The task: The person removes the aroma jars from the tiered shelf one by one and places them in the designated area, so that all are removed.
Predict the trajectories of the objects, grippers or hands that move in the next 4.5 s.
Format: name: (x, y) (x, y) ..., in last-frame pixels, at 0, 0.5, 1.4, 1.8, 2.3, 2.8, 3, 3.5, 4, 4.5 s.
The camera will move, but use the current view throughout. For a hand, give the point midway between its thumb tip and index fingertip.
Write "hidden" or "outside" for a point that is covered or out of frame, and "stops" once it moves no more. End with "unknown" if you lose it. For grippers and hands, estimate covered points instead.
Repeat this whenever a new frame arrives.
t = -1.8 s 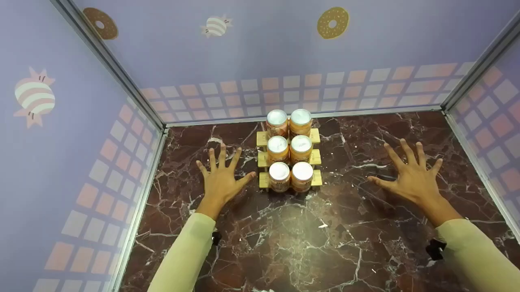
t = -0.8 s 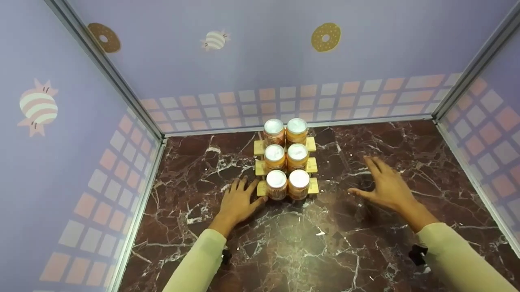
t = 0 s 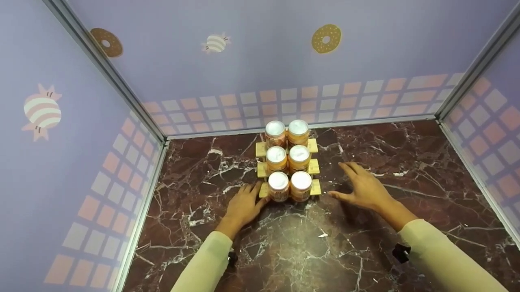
orange aroma jar with white lid: (301, 186) (301, 186) (301, 186) (301, 186) (301, 185) (301, 185) (301, 185) (301, 185) (303, 185) (319, 182)
right hand: (332, 174) (316, 180) (299, 182) (299, 180) (298, 180) (298, 180) (298, 179) (297, 179) (299, 181) (315, 178)

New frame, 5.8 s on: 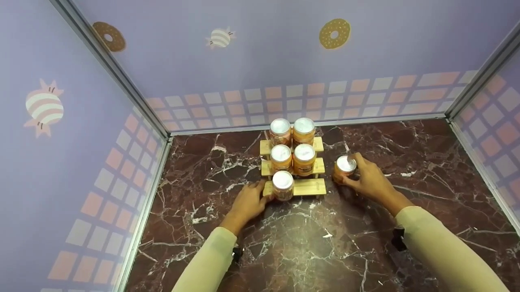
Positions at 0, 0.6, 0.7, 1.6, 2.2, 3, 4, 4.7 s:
right hand: (343, 165) (341, 164) (341, 164) (341, 164) (339, 159) (319, 165) (296, 181) (285, 184)

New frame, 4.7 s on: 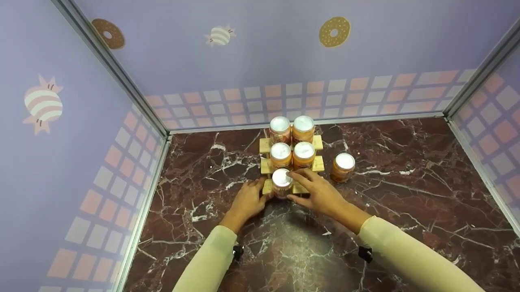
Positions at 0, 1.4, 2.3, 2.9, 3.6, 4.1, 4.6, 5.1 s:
orange aroma jar with white lid: (282, 182) (282, 182) (283, 183) (292, 183) (307, 186) (322, 184) (335, 179) (345, 180)
right hand: (284, 181) (277, 181) (277, 181) (287, 182) (302, 185) (318, 183) (333, 179) (341, 177)

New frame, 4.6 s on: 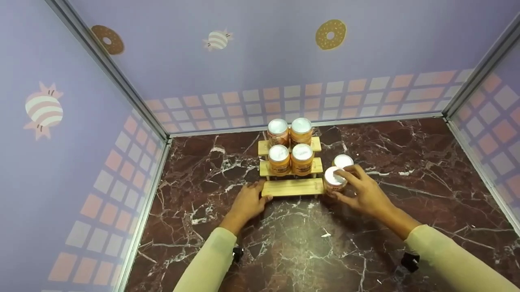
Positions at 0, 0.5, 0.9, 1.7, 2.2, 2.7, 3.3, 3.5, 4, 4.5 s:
orange aroma jar with white lid: (334, 181) (344, 181) (351, 182) (363, 176) (365, 170) (364, 167) stops
right hand: (331, 180) (340, 179) (347, 180) (360, 173) (361, 166) stops

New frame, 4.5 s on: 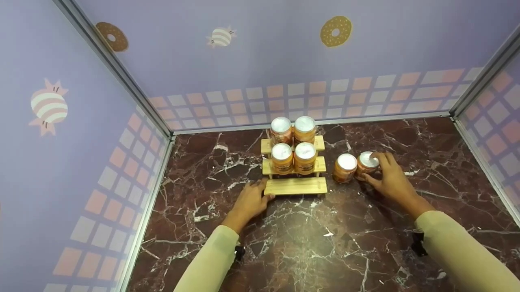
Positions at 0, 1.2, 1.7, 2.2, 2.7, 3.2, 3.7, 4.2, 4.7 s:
right hand: (364, 162) (351, 155) (332, 156) (317, 157) (308, 157) (305, 156) stops

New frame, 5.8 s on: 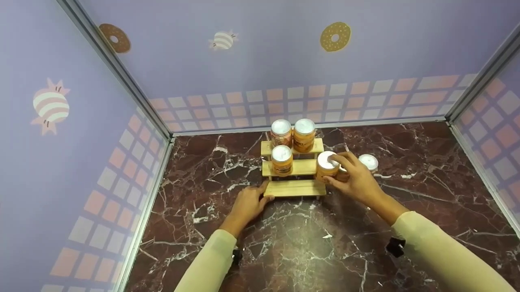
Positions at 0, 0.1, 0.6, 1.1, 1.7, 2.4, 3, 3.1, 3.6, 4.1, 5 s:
orange aroma jar with white lid: (327, 166) (329, 167) (336, 170) (340, 174) (343, 182) (346, 186) stops
right hand: (324, 165) (325, 166) (333, 168) (336, 173) (340, 180) (344, 184) stops

